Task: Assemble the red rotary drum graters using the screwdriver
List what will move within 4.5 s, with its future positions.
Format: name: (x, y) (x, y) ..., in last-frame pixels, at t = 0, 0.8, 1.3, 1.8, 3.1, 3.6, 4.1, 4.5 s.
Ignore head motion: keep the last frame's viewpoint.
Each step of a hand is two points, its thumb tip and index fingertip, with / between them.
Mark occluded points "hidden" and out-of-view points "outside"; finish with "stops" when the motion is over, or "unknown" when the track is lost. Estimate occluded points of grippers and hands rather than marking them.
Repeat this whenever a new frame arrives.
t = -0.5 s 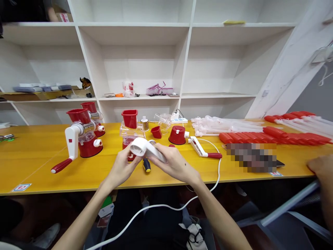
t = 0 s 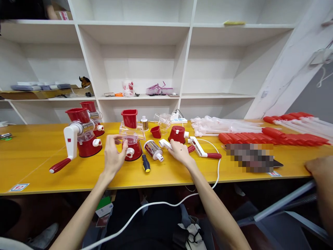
white crank handle with red grip: (172, 148) (170, 155) stops
metal grating drum: (153, 150) (153, 148) hidden hidden (136, 134) (133, 135) (127, 134) (125, 135)
left hand: (128, 141)/(123, 139) (146, 165)/(148, 160) (152, 161)/(148, 140) (151, 157)/(148, 143) (127, 129)/(127, 124) stops
right hand: (170, 149)/(170, 146) (154, 154)/(152, 143) (164, 160)/(160, 146) (157, 153)/(165, 134) (143, 142)/(146, 129) (142, 133)/(143, 123) (148, 119)/(144, 121) (147, 127)/(142, 132)

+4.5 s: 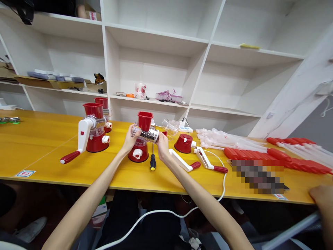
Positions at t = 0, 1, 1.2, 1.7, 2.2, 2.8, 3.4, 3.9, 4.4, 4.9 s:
white crank handle with red grip: (183, 162) (183, 162) (183, 162) (183, 162) (183, 162) (183, 162) (183, 162) (181, 161) (178, 155) (164, 135)
metal grating drum: (148, 135) (142, 133) (140, 133) (137, 132) (129, 131) (130, 131) (135, 134) (135, 137) stops
red grater body with clear housing: (142, 138) (140, 137) (139, 138) (137, 137) (132, 136) (133, 136) (138, 140) (136, 142) stops
left hand: (141, 130)/(139, 125) (139, 130)/(138, 124) (129, 128)/(133, 124) (127, 130)/(123, 129) (132, 134)/(127, 134) (132, 137)/(128, 135) (129, 130)/(128, 131) (133, 141)/(130, 137) stops
right hand: (159, 130)/(154, 134) (148, 120)/(142, 128) (147, 120)/(142, 129) (148, 130)/(145, 131) (134, 135)/(133, 135) (134, 134)/(132, 133) (149, 135)/(147, 137) (170, 146)/(171, 145) (170, 152)/(172, 151) (161, 132)/(160, 129)

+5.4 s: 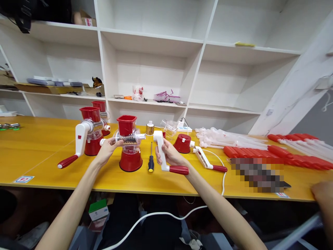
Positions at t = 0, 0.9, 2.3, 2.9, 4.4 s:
metal grating drum: (129, 140) (136, 142) stops
red grater body with clear housing: (129, 145) (137, 147) stops
left hand: (124, 141)/(125, 139) (131, 142)/(132, 140) (131, 143)/(133, 142) stops
right hand: (162, 145)/(156, 142) (165, 148)/(156, 154) (164, 149)/(158, 157) (160, 150)/(154, 156) (161, 161)/(156, 157)

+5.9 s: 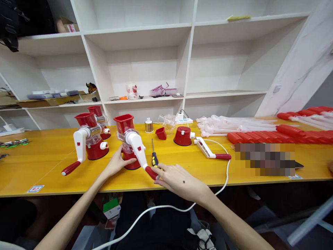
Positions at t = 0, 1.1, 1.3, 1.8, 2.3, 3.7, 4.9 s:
white crank handle with red grip: (140, 154) (120, 150) (115, 148) (108, 141) (108, 139) (111, 127) (111, 127)
metal grating drum: (127, 136) (122, 130) (118, 129) (114, 126) (114, 125) (116, 118) (116, 118)
red grater body with clear housing: (128, 142) (124, 137) (119, 137) (115, 132) (115, 130) (117, 122) (117, 122)
assembled red rotary grater: (92, 137) (92, 136) (87, 135) (85, 136) stops
black and yellow screwdriver: (154, 156) (154, 156) (154, 156) (154, 156) (154, 156) (156, 149) (179, 149)
red plastic food pusher: (161, 133) (161, 133) (161, 133) (161, 133) (161, 133) (161, 133) (149, 136)
left hand: (135, 158)/(129, 146) (105, 149)/(84, 147) (101, 148)/(84, 146) (96, 153)/(83, 151) (124, 148)/(117, 148) (141, 150)/(137, 145) (149, 137)/(148, 137)
right hand: (155, 181)/(153, 174) (127, 156)/(130, 146) (123, 155)/(127, 145) (117, 146)/(120, 141) (123, 153)/(126, 142) (151, 160)/(148, 157) (175, 154)/(175, 150)

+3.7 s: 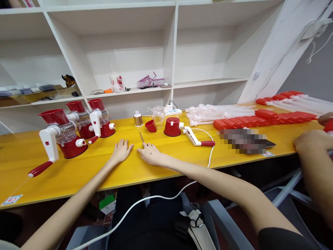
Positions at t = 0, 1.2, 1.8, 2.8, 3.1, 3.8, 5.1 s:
black and yellow screwdriver: (143, 142) (164, 141) (164, 141) (168, 138) (169, 138) (174, 136) (169, 140)
red plastic food pusher: (151, 126) (138, 130) (134, 142) (125, 137) stops
clear plastic grater housing: (157, 114) (157, 114) (157, 114) (157, 114) (157, 115) (147, 115) (152, 136)
left hand: (131, 144)/(127, 140) (138, 131)/(137, 131) (136, 147)/(131, 134) (162, 113)/(154, 107) (164, 109)/(155, 105) (152, 112)/(141, 101) (135, 134)/(132, 124)
right hand: (141, 153)/(138, 151) (165, 145)/(165, 141) (166, 148)/(167, 143) (171, 143)/(168, 142) (170, 142)/(168, 141) (170, 142)/(168, 141) (172, 144)/(171, 141)

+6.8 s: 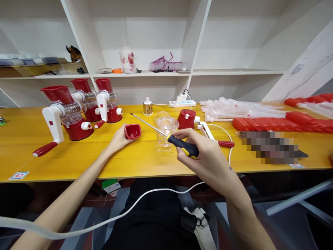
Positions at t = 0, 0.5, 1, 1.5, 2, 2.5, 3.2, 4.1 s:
black and yellow screwdriver: (171, 139) (163, 146) (161, 147) (161, 145) (162, 141) (163, 139) (164, 139) (178, 124)
left hand: (137, 139)/(132, 129) (136, 137)/(135, 126) (136, 137)/(137, 125) (137, 137)/(136, 124) (138, 137)/(133, 126) (137, 137)/(134, 124) (137, 135)/(132, 127) (111, 120)/(111, 114)
right hand: (181, 149)/(174, 140) (171, 152)/(165, 147) (168, 153)/(163, 149) (168, 152)/(162, 147) (170, 147)/(163, 141) (170, 147)/(163, 140) (172, 145)/(165, 138) (188, 131)/(181, 124)

